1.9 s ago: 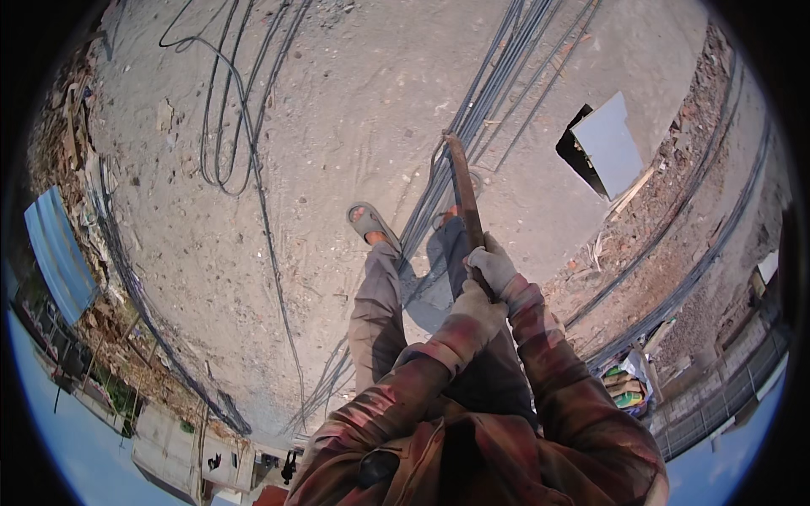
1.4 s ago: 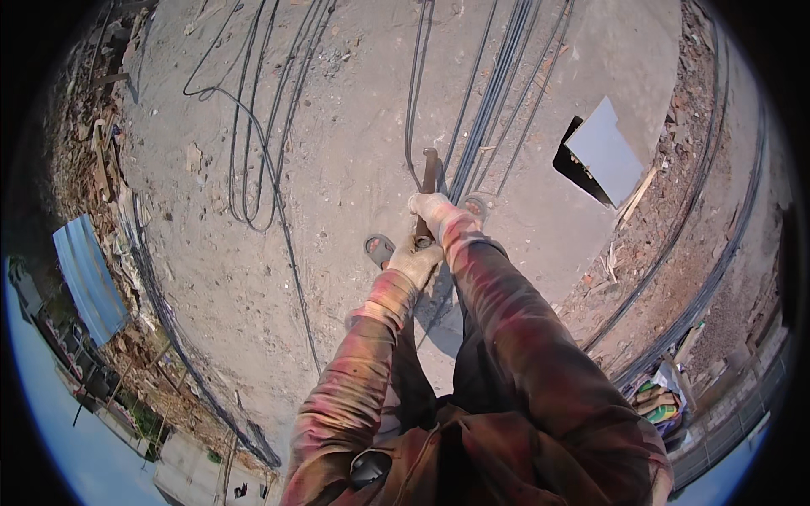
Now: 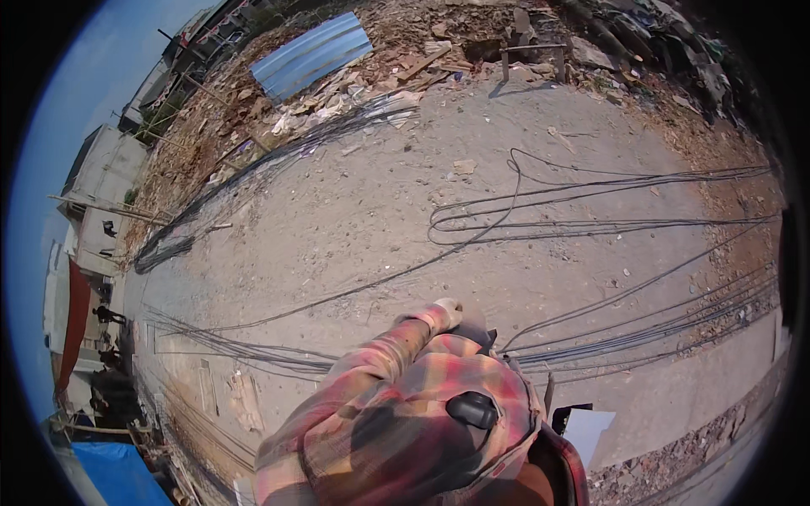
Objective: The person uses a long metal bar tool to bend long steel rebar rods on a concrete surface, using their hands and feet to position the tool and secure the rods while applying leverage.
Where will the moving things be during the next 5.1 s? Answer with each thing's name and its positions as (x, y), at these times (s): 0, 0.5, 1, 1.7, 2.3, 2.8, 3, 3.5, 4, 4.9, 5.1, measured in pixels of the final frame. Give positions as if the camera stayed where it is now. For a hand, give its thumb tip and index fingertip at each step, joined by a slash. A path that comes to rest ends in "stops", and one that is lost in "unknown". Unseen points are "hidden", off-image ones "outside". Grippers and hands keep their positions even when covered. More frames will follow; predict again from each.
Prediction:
rusty metal bending bar: (549, 392) hidden hidden (534, 328) (517, 281) (509, 228) (492, 249) (491, 263) stops
long kinked steel rebar rod: (570, 312) (570, 312) (570, 312) (570, 312) (570, 312) (570, 312) (570, 312) (551, 351) (534, 284) (544, 288) (584, 362)
left hand: (458, 318)/(458, 314) (443, 320)/(438, 319) (447, 243)/(448, 245) (497, 138)/(498, 139) (648, 252)/(649, 254) (619, 231)/(620, 231) (607, 252)/(608, 254) (561, 300)/(563, 312) (563, 231)/(567, 230) (576, 229)/(580, 229) (597, 299)/(601, 297)
right hand: (539, 413)/(532, 415) (556, 327)/(550, 333) (560, 306)/(556, 314) (529, 319)/(520, 319) (523, 263)/(523, 255) (510, 211)/(510, 205) (494, 226)/(489, 224) (492, 234)/(483, 236) (500, 244)/(493, 245) (490, 248)/(487, 249) (489, 255)/(485, 255)

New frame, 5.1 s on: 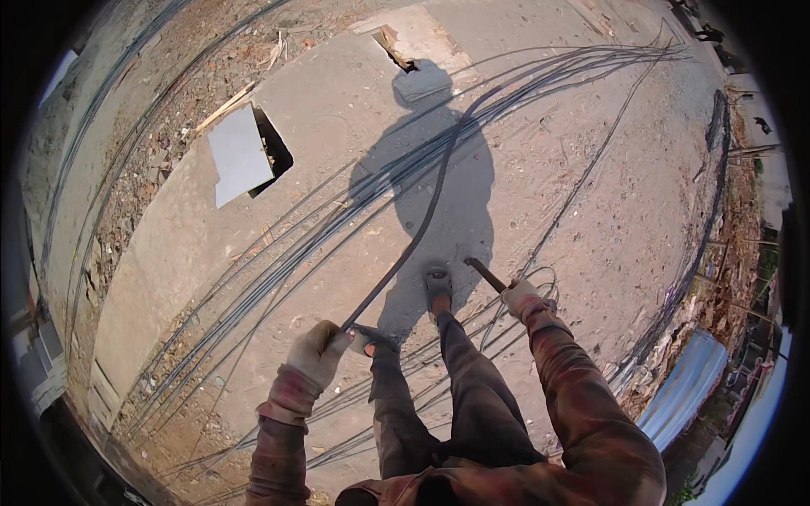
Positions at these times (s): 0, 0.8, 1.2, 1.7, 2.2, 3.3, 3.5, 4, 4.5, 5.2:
rusty metal bending bar: (492, 281) (493, 267) (491, 275) (489, 275) (484, 293) (504, 212) (496, 210) (470, 208) (491, 230) (454, 216)
long kinked steel rebar rod: (392, 272) (355, 337) (365, 313) (369, 290) (375, 280) (377, 285) (367, 284) (350, 267) (384, 293) (376, 283)
left hand: (354, 345)/(348, 350) (373, 338)/(366, 336) (370, 340)/(363, 338) (362, 334)/(355, 332) (359, 318)/(358, 323) (373, 324)/(366, 326) (366, 322)/(360, 322) (342, 303)/(339, 302) (381, 338)/(376, 334) (382, 323)/(379, 320)
right hand: (505, 296)/(506, 293) (512, 262)/(514, 263) (508, 279)/(514, 278) (505, 281)/(511, 278) (494, 312)/(494, 317) (571, 267)/(560, 235) (562, 268)/(556, 232) (528, 262)/(521, 224) (551, 274)/(540, 233) (499, 237)/(494, 211)

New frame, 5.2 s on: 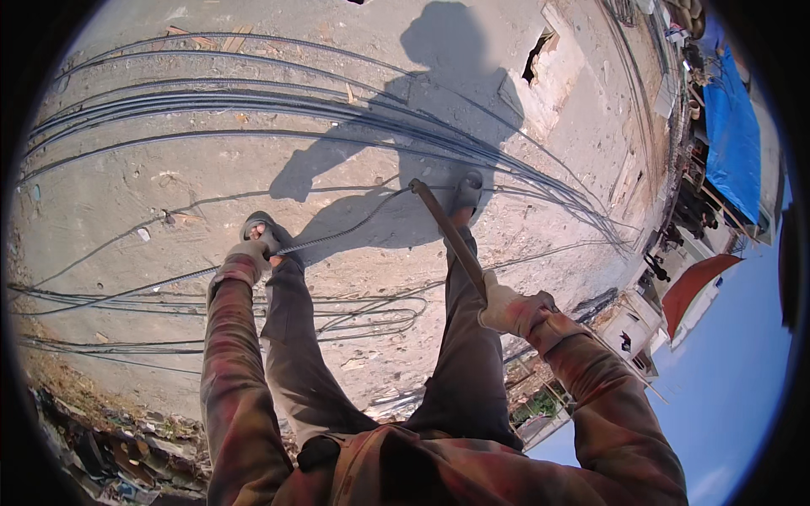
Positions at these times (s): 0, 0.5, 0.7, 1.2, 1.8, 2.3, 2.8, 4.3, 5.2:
rusty metal bending bar: (456, 243) (474, 182) (478, 180) (478, 185) (459, 206) (416, 159) (380, 158) (397, 174) (392, 199)
long kinked steel rebar rod: (327, 237) (305, 177) (309, 175) (305, 151) (310, 153) (318, 141) (328, 130) (284, 148) (251, 190)
left hand: (269, 259)/(265, 249) (249, 162)/(248, 157) (252, 163)/(245, 145) (244, 143)/(233, 108) (252, 153)/(246, 138) (256, 147)/(250, 130) (257, 132)/(251, 118) (463, 184)/(449, 185) (341, 198)/(341, 200)
right hand: (485, 308)/(491, 277) (545, 218)/(533, 195) (546, 214)/(533, 196) (539, 232)/(534, 212) (506, 265)/(495, 252) (522, 224)/(502, 194) (463, 202)/(459, 175) (477, 235)/(474, 197) (468, 233)/(459, 218)

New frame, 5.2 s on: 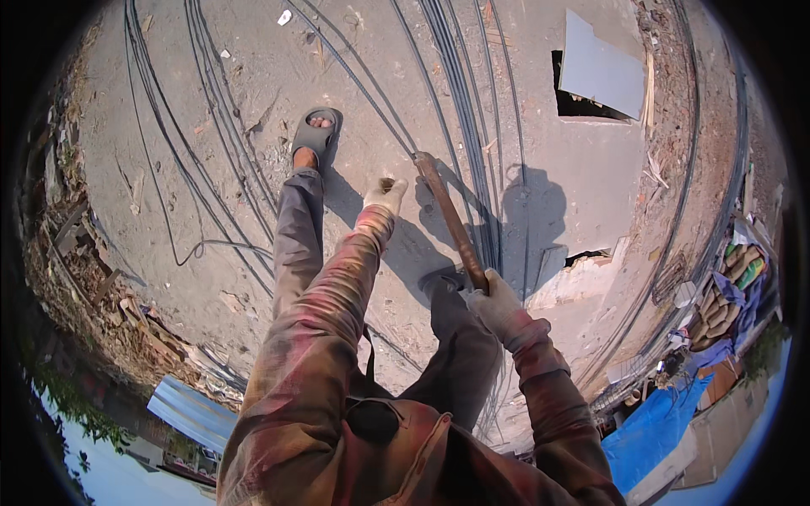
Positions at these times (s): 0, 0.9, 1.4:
rusty metal bending bar: (454, 224) (482, 206) (456, 227)
long kinked steel rebar rod: (373, 104) (425, 100) (388, 95)
left hand: (410, 185)/(401, 187) (419, 51)/(416, 57) (381, 66)/(385, 75)
right hand: (474, 296)/(475, 283) (510, 299)/(519, 290) (470, 312)/(483, 305)

